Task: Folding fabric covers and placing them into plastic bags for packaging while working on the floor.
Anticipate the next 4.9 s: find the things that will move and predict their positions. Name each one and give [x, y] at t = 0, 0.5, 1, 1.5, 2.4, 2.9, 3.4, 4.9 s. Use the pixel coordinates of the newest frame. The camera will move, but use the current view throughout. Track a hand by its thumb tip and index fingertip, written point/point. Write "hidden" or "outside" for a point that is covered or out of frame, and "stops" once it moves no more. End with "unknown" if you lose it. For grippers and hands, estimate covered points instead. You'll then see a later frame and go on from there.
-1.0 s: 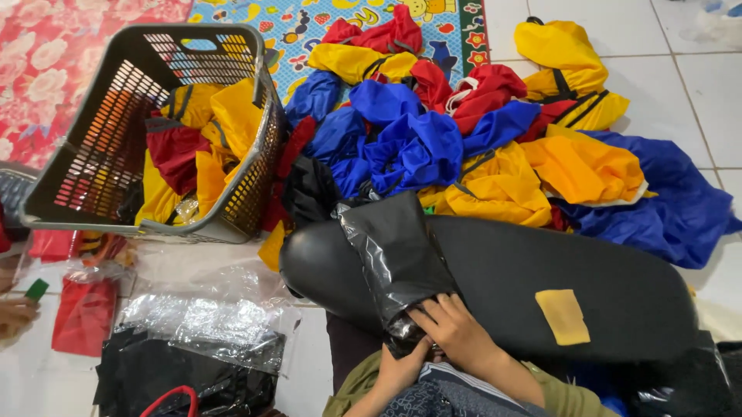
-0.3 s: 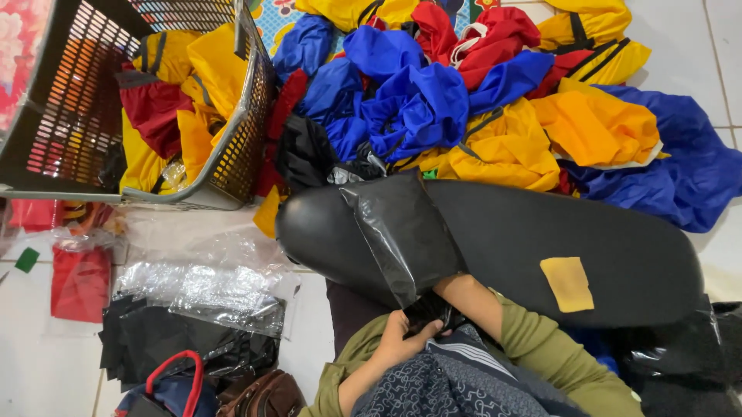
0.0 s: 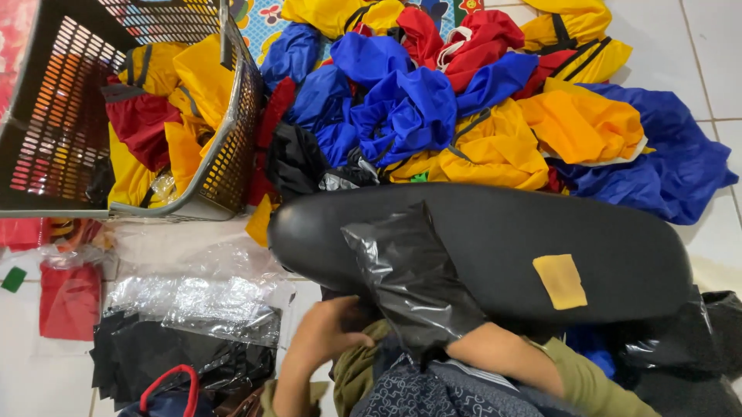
black plastic bag with folded cover: [412, 281] [453, 235] [447, 257] [442, 275] [440, 247] [440, 238] [435, 235] [445, 270]
left hand: [374, 344]/[362, 303] [418, 284]/[430, 264] [401, 275]/[422, 266] [404, 306]/[423, 291] [455, 268]/[460, 236] [450, 260]/[446, 223] [416, 246]/[404, 210] [407, 302]/[429, 274]
right hand: [422, 291]/[417, 281] [428, 294]/[427, 280] [512, 283]/[474, 266] [499, 301]/[465, 296] [460, 252]/[463, 249] [423, 259]/[421, 220] [426, 246]/[433, 208] [463, 286]/[447, 286]

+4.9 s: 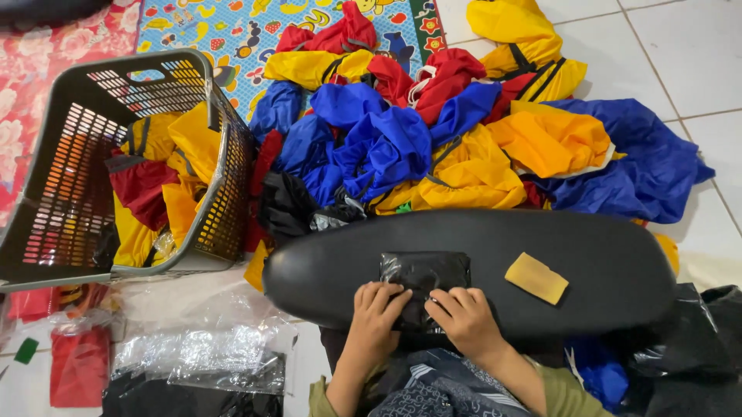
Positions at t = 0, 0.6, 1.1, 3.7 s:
crumpled black fabric cover: [285, 205] [285, 205] [285, 205] [286, 180]
left hand: [392, 321]/[409, 290] [434, 273]/[424, 241] [424, 285]/[425, 248] [270, 187]/[272, 182]
right hand: [444, 299]/[429, 301] [416, 334]/[421, 301] [375, 299]/[372, 258] [655, 263]/[678, 250]

